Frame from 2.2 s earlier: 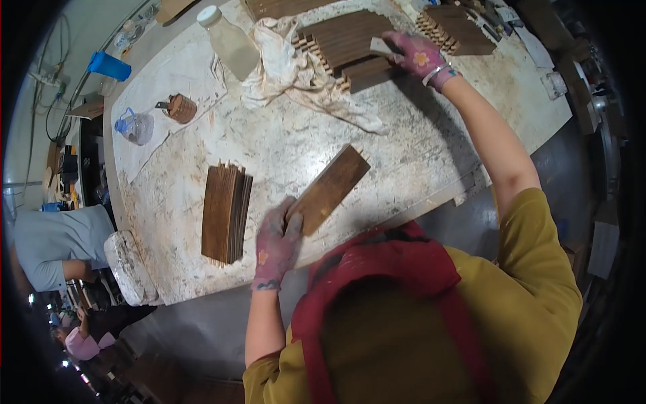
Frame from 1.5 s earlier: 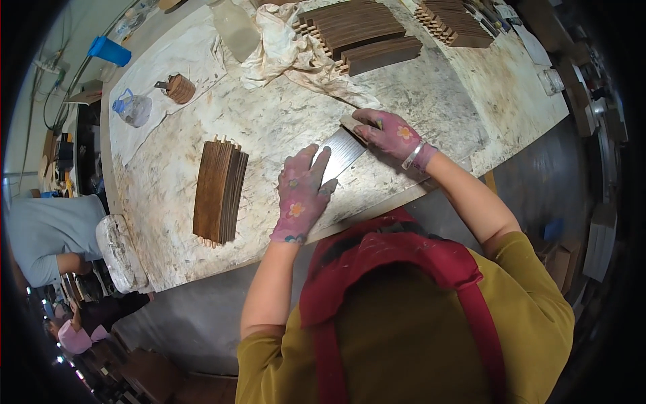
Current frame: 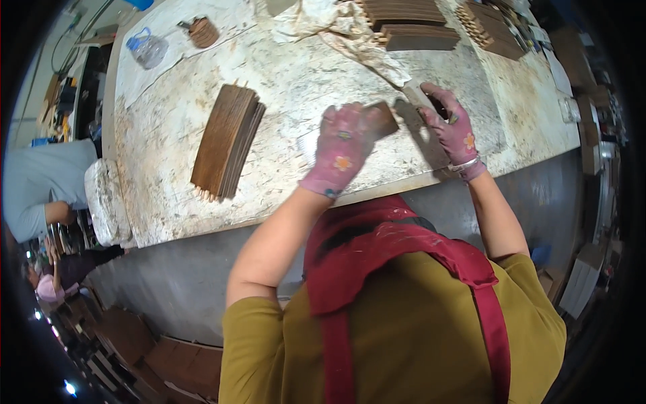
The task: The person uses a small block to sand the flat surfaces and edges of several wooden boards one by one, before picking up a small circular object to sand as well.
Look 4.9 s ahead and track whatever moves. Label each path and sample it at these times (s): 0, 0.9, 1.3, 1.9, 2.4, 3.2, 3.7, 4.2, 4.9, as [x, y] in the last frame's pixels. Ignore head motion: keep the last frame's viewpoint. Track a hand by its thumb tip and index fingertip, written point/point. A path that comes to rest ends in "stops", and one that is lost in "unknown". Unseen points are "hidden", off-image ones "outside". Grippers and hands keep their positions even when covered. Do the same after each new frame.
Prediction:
small sanding block: [417, 98] [403, 116] [361, 154] [412, 114] [369, 87] [407, 137] [409, 146] [390, 86] [303, 100]
brown wooden board with pegs: [353, 129] [350, 136] [365, 132] [339, 126] [338, 139] [348, 150] [346, 137] [345, 121] [341, 120]
left hand: [372, 142]/[373, 112] [323, 168]/[326, 128] [343, 172]/[333, 129] [317, 158]/[312, 147] [320, 165]/[314, 157] [296, 156]/[298, 151] [302, 149]/[306, 144] [386, 144]/[382, 116] [394, 137]/[384, 106]
right hand: [421, 108]/[423, 88] [411, 133]/[409, 104] [375, 171]/[370, 144] [415, 126]/[417, 101] [374, 96]/[372, 83] [412, 139]/[408, 126] [416, 155]/[413, 142] [402, 98]/[393, 78] [311, 105]/[298, 94]

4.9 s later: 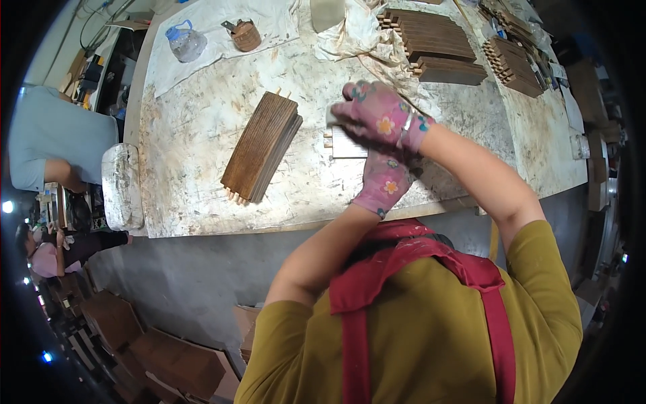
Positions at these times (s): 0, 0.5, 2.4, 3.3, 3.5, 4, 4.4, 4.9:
small sanding block: [340, 118] [413, 111] [493, 136] [479, 146] [491, 144] [445, 115] [419, 126] [423, 96]
brown wooden board with pegs: [371, 141] [376, 143] [269, 131] stops
brown wooden board with pegs: hidden hidden [453, 123] [440, 130] [441, 131] [433, 137] stops
left hand: [418, 164]/[412, 133] [391, 158]/[386, 121] [450, 144]/[458, 100] [446, 149]/[452, 112] [454, 161]/[466, 128] [454, 170]/[459, 145] [453, 170]/[458, 147] [457, 174]/[461, 143]
right hand: [347, 124]/[335, 111] [420, 119]/[418, 100] [501, 145]/[493, 136] [485, 151]/[483, 144] [495, 150]/[493, 140] [446, 116]/[451, 118] [435, 138]/[427, 124] [430, 100]/[423, 87]

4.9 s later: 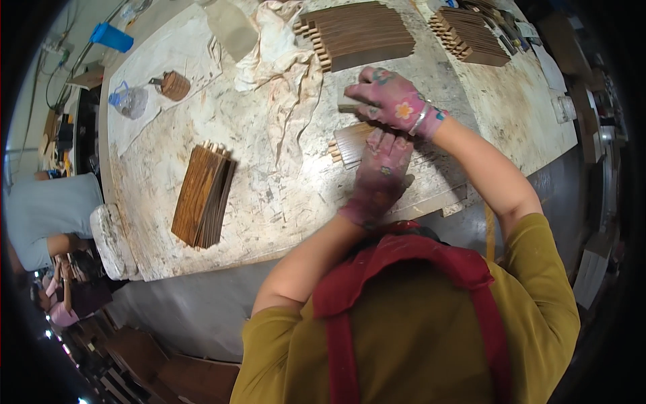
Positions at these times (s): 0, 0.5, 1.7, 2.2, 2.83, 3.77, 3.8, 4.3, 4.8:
small sanding block: [350, 104] [463, 119] [359, 168] [444, 125] [383, 87] [435, 131] [436, 131] [443, 138] [442, 132]
brown wooden board with pegs: [376, 139] [392, 127] [386, 135] [389, 134] [381, 136] [200, 183] [201, 180] [185, 179] [182, 182]
left hand: [410, 175]/[408, 142] [389, 135]/[382, 125] [381, 129]/[384, 110] [402, 154]/[408, 122] [399, 163]/[396, 125] [206, 208]/[190, 178] [209, 209]/[187, 179] [198, 202]/[161, 186] [200, 206]/[161, 192]
right hand: [360, 106]/[349, 94] [470, 117]/[464, 108] [369, 170]/[367, 167] [444, 136]/[450, 113] [386, 97]/[384, 77] [448, 132]/[445, 120] [447, 132]/[444, 120] [456, 138]/[450, 129] [453, 132]/[447, 122]

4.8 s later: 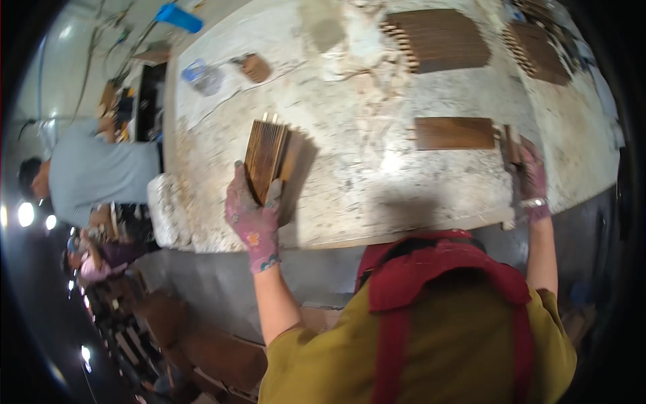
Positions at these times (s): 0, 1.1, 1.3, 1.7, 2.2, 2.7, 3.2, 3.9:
small sanding block: [510, 145] [505, 150] [427, 122] [503, 129] [422, 129] [475, 96] [501, 127] [501, 142]
brown wooden board with pegs: [454, 133] [457, 140] [453, 140] [454, 140] [453, 143] [458, 138] [450, 113] [455, 118]
left hand: [276, 187]/[238, 169] [457, 163]/[469, 143] [462, 182]/[467, 162] [468, 186]/[475, 153] [467, 187]/[470, 161] [455, 165]/[464, 132] [445, 128]/[443, 101] [444, 134]/[448, 107]
right hand: [520, 147]/[515, 136] [508, 160]/[509, 146] [433, 130]/[432, 119] [502, 129]/[504, 119] [430, 135]/[417, 126] [478, 104]/[478, 88] [511, 125]/[504, 120] [505, 150]/[505, 139]

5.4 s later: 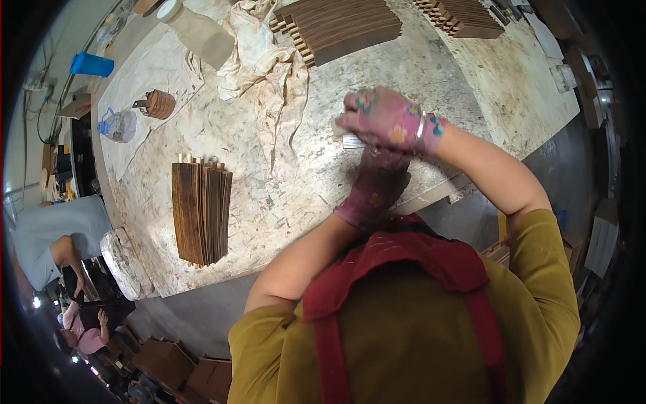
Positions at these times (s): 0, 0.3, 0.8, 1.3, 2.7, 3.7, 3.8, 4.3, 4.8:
small sanding block: [342, 126] [376, 83] [443, 86] [455, 110] [432, 113] [449, 141] [449, 140] [431, 58] [404, 46]
brown wooden board with pegs: [382, 132] [380, 129] [396, 126] [170, 196] [178, 217] stops
stained white rag: [265, 69] [265, 69] [265, 69] hidden [285, 127] [318, 147] [317, 142] [263, 92] [263, 92]
left hand: [406, 175]/[407, 153] [391, 168]/[387, 127] [392, 150]/[389, 106] [175, 219]/[169, 191] [288, 114]/[277, 84] [343, 175]/[352, 155] [340, 172]/[348, 154] [321, 82]/[310, 47] [334, 63]/[324, 44]
right hand: [360, 129]/[349, 123] [382, 93]/[380, 75] [460, 91]/[455, 79] [469, 114]/[459, 101] [449, 116]/[438, 106] [464, 145]/[454, 133] [465, 144]/[454, 132] [441, 61]/[431, 50] [423, 46]/[408, 43]

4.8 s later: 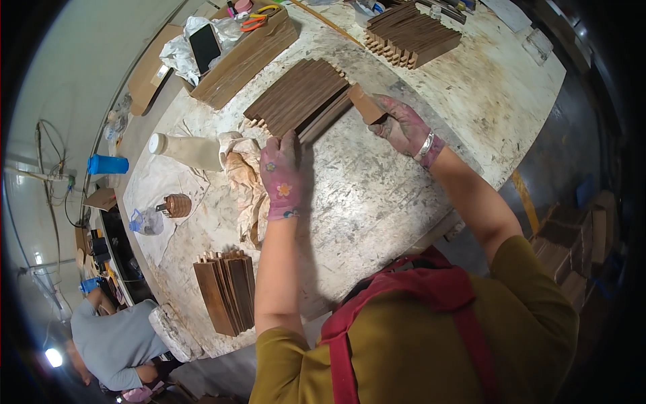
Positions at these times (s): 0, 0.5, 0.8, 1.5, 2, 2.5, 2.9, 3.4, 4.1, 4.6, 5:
small sanding block: [365, 104] [419, 151] [394, 149] [419, 164] [386, 198] [424, 158] [342, 231] [368, 154] [387, 141] [356, 169] [382, 140]
brown wooden board with pegs: [325, 116] [359, 183] [360, 182] [370, 186] [371, 191] [374, 184] [378, 180] [373, 186] [364, 172] [355, 185] [359, 179]
left hand: [305, 149]/[293, 133] [350, 204]/[335, 177] [359, 204]/[355, 175] [362, 201]/[362, 179] [353, 197]/[360, 179] [377, 206]/[375, 180] [402, 215]/[402, 196] [377, 204]/[367, 175] [364, 191]/[357, 161] [389, 210]/[386, 186] [394, 209]/[383, 184]
right hand: [382, 98]/[370, 98] [430, 146]/[422, 139] [398, 146]/[396, 140] [421, 176]/[422, 153] [397, 201]/[386, 194] [431, 167]/[427, 147] [357, 228]/[346, 223] [375, 162]/[364, 139] [391, 142]/[391, 129] [357, 178]/[355, 163] [383, 146]/[383, 140]

